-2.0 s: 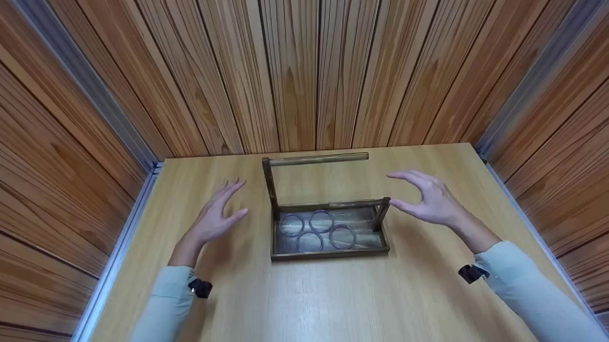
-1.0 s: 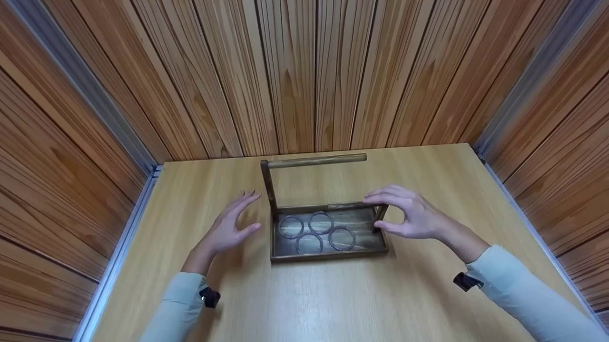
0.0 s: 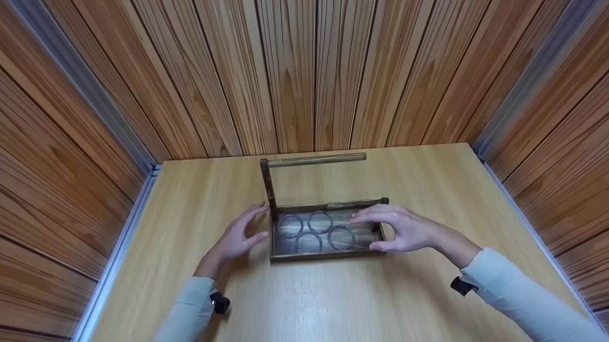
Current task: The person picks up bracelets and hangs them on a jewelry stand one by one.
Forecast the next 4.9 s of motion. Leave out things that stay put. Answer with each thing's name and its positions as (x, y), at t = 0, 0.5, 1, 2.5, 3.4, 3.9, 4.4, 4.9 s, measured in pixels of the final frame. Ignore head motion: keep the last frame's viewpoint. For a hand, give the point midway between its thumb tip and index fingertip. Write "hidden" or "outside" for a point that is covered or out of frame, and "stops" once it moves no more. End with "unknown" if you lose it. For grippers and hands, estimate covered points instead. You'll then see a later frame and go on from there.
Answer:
left hand: (273, 221) (277, 226) (279, 231) stops
right hand: (366, 235) (363, 244) (360, 244) (347, 242) (345, 240) (344, 243) stops

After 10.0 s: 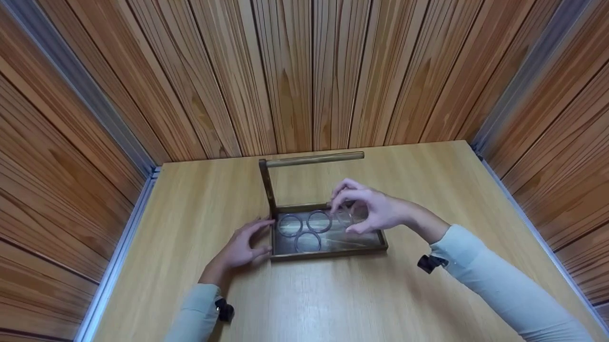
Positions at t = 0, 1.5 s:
translucent pale purple bracelet: (345, 214) (371, 177)
right hand: (343, 224) (373, 183)

